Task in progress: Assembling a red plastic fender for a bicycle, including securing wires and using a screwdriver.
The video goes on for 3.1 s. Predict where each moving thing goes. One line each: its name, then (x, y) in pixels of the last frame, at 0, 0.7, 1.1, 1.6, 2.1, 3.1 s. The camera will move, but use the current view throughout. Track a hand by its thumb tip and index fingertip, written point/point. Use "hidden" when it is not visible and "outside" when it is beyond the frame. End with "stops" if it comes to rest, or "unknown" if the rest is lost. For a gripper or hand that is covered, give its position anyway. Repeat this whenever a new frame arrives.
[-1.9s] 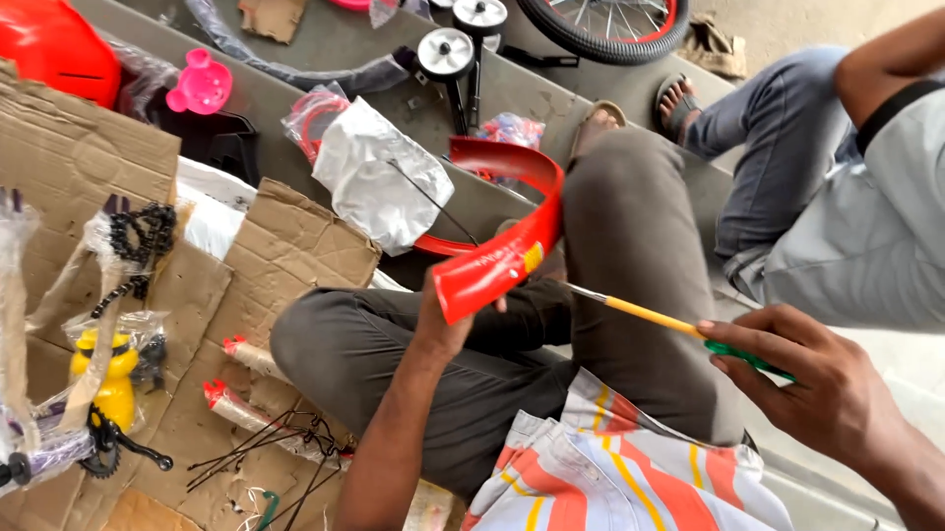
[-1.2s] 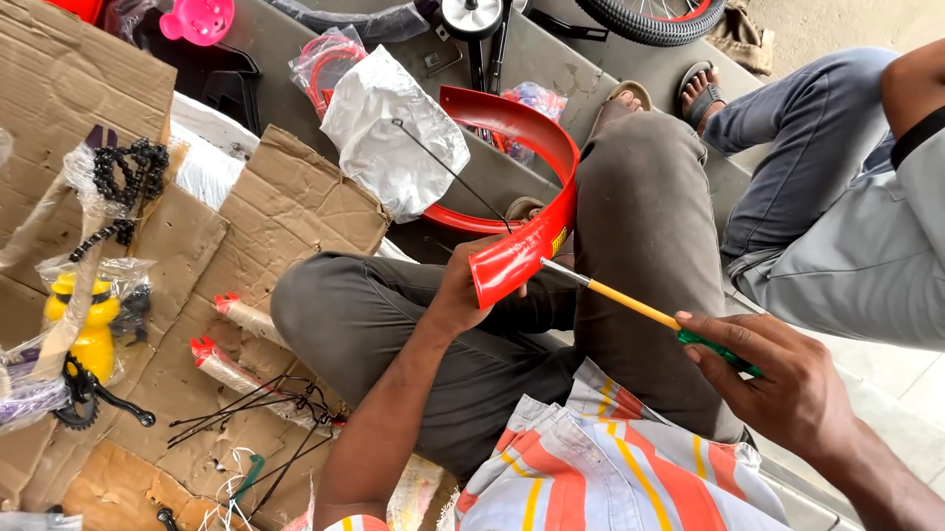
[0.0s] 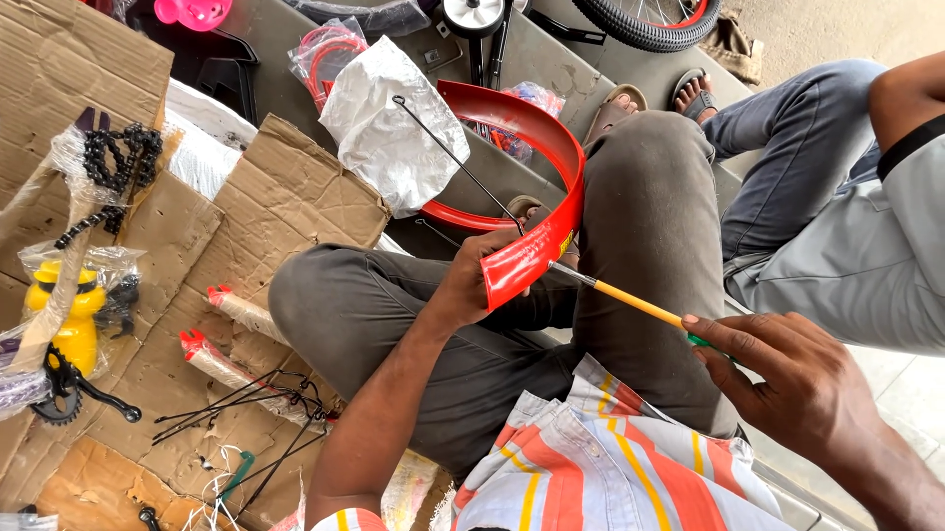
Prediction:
red fender with yellow sticker and wire stay: (571, 192) (557, 181) (551, 179) (559, 179) (558, 191) (565, 195)
yellow screwdriver with green handle: (660, 314) (668, 324) (672, 313) (689, 322) (679, 319) (662, 330)
left hand: (537, 286)/(540, 259) (541, 274)/(546, 262) (541, 279)/(545, 265) (543, 277)/(537, 267) (548, 287)/(554, 278) (549, 295)/(556, 280)
right hand: (700, 361)/(691, 326) (709, 327)/(694, 354) (699, 356)/(724, 319) (730, 326)/(719, 342) (730, 362)/(715, 307) (728, 377)/(677, 334)

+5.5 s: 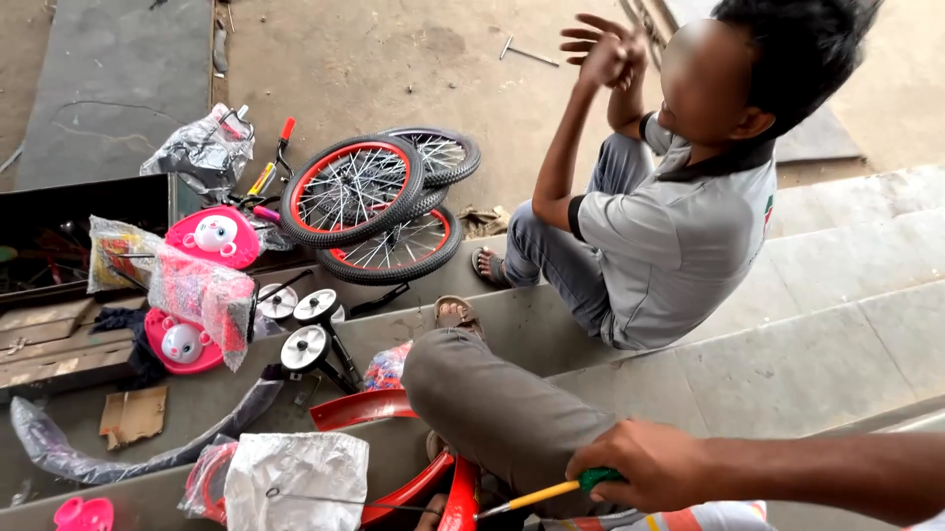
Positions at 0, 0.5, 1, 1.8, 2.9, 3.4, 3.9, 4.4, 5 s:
yellow screwdriver with green handle: (554, 491) (546, 473) (560, 490) (534, 474) (529, 469) stops
right hand: (604, 498)/(579, 478) (587, 486)/(558, 460) (596, 496)/(579, 484) (575, 485)/(553, 464) (592, 467)/(541, 469) (599, 467)/(547, 470) (591, 470)/(540, 475) (585, 469)/(538, 474) (598, 456)/(531, 469)

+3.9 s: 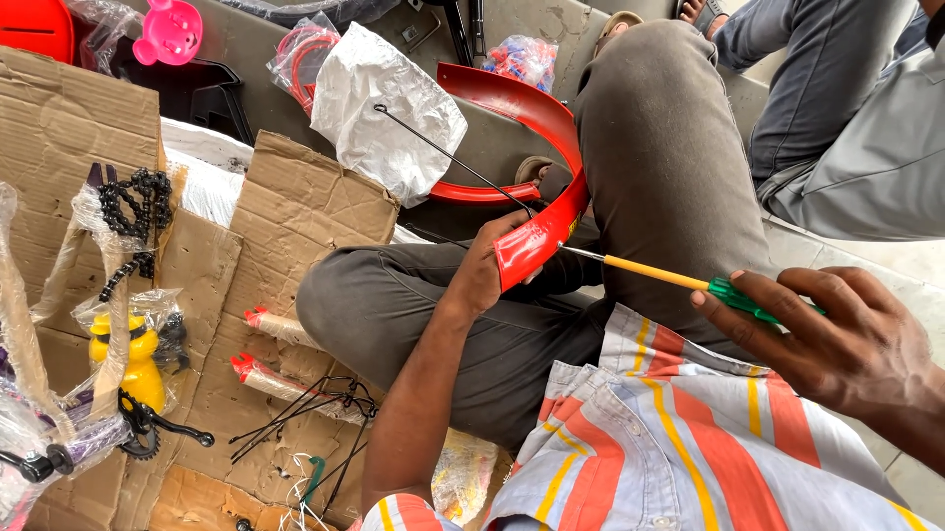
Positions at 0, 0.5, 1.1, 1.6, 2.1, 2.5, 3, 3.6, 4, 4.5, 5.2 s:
red fender with yellow sticker and wire stay: (577, 184) (578, 180) (580, 176) (577, 171) (585, 183) (583, 182) (582, 179) (574, 170) (571, 167) (572, 165) (570, 157)
yellow screwdriver with green handle: (679, 280) (682, 276) (672, 278) (674, 301) (679, 303) (669, 304) (685, 306) (682, 283) (678, 287) (691, 296) (682, 287)
left hand: (530, 236)/(551, 239) (530, 235)/(550, 237) (541, 239)/(558, 241) (554, 258)/(557, 248) (557, 268)/(560, 250) stops
right hand: (755, 331)/(704, 298) (752, 326)/(703, 296) (771, 324)/(689, 283) (718, 328)/(693, 283) (722, 351)/(715, 302) (758, 346)/(686, 309) (733, 312)/(710, 321) (730, 323)/(712, 287) (745, 321)/(702, 291) (729, 327)/(723, 299) (733, 327)/(706, 280)

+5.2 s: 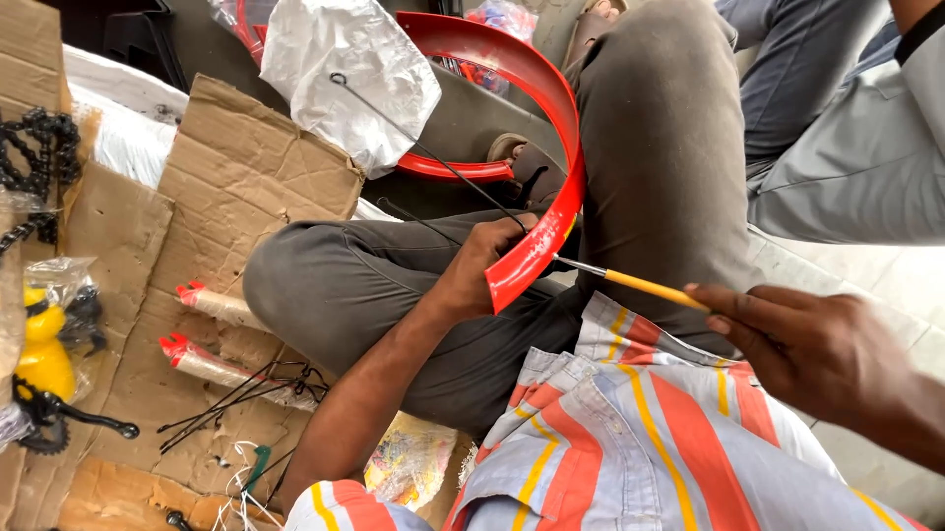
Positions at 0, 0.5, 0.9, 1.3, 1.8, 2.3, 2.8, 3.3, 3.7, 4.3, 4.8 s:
red fender with yellow sticker and wire stay: (573, 152) (567, 153) (559, 146) (548, 144) (559, 147) (556, 142) (542, 146) (542, 143) (561, 164) (404, 91) (421, 89)
yellow screwdriver with green handle: (667, 294) (665, 289) (657, 294) (652, 293) (668, 278) (660, 272) (655, 278) (658, 283) (703, 282) (579, 26) (551, 71)
left hand: (548, 263)/(549, 249) (545, 259)/(547, 243) (540, 256)/(536, 243) (535, 250)/(534, 240) (538, 249)/(543, 224) (541, 246)/(538, 224) (540, 250)/(543, 230) (539, 251)/(546, 238) (537, 276)/(550, 256) (288, 226)/(340, 168) (274, 181)/(304, 145)
right hand: (713, 336)/(692, 289) (752, 325)/(699, 292) (742, 325)/(689, 296) (701, 295)/(663, 306) (707, 315)/(701, 277) (763, 325)/(686, 277) (736, 326)/(671, 285) (693, 321)/(675, 277) (760, 297)/(738, 260) (579, 56)/(582, 50) (554, 102)/(560, 82)

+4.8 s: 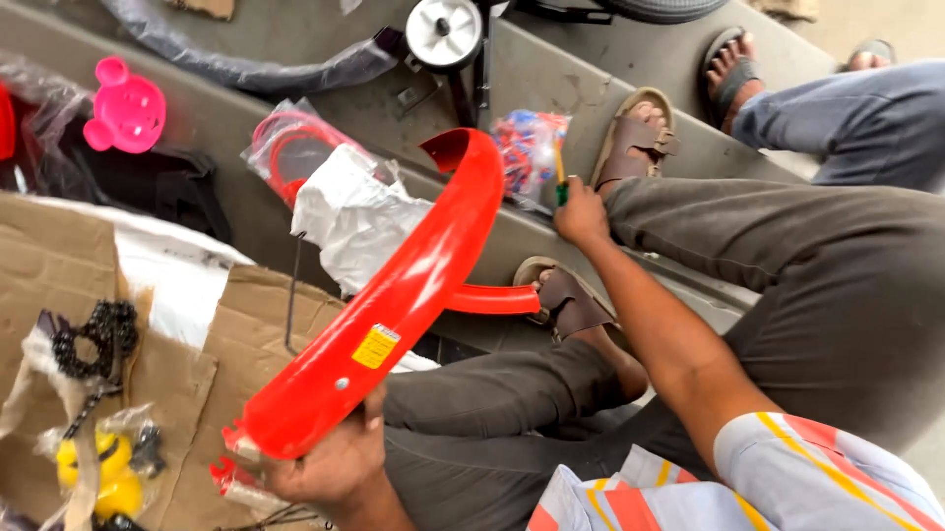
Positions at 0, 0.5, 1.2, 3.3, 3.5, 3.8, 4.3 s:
red fender with yellow sticker and wire stay: (413, 288) (423, 375) outside outside outside outside outside
yellow screwdriver with green handle: (561, 174) (574, 142) stops
left hand: (262, 430)/(294, 373) (247, 476)/(339, 378) outside/(292, 530) outside outside outside outside
right hand: (565, 202)/(571, 181) (519, 143)/(503, 129) (526, 330)/(563, 334) unknown

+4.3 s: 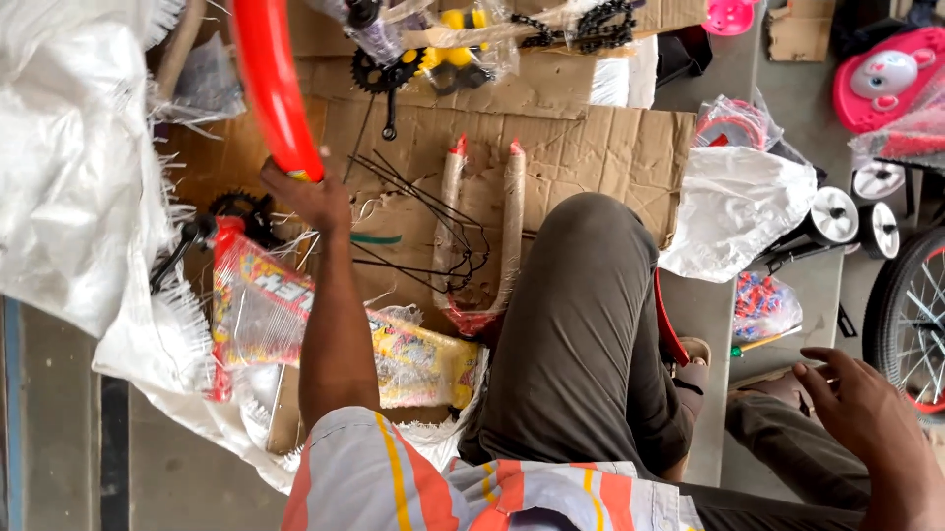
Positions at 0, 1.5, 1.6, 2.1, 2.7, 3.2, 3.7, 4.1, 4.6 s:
red fender with yellow sticker and wire stay: (266, 66) (149, 71) (166, 58) (216, 63) (409, 171) stops
plain red fender: (666, 327) (666, 327) (666, 327) (666, 327) (666, 327) (696, 305) (845, 293) outside outside
left hand: (326, 148)/(283, 151) (271, 163)/(213, 178) (284, 152)/(226, 164) (330, 151)/(291, 145) (509, 228)/(465, 187) (627, 303)/(615, 265) (651, 301)/(656, 268) (843, 481)/(906, 456) (907, 211)/(883, 229)
right hand: (801, 367)/(813, 354) (782, 375)/(796, 372) (782, 375)/(794, 372) (786, 364)/(796, 355) (794, 369)/(804, 375) (681, 350)/(686, 342) (810, 350)/(813, 343) outside (922, 349)/(910, 361)

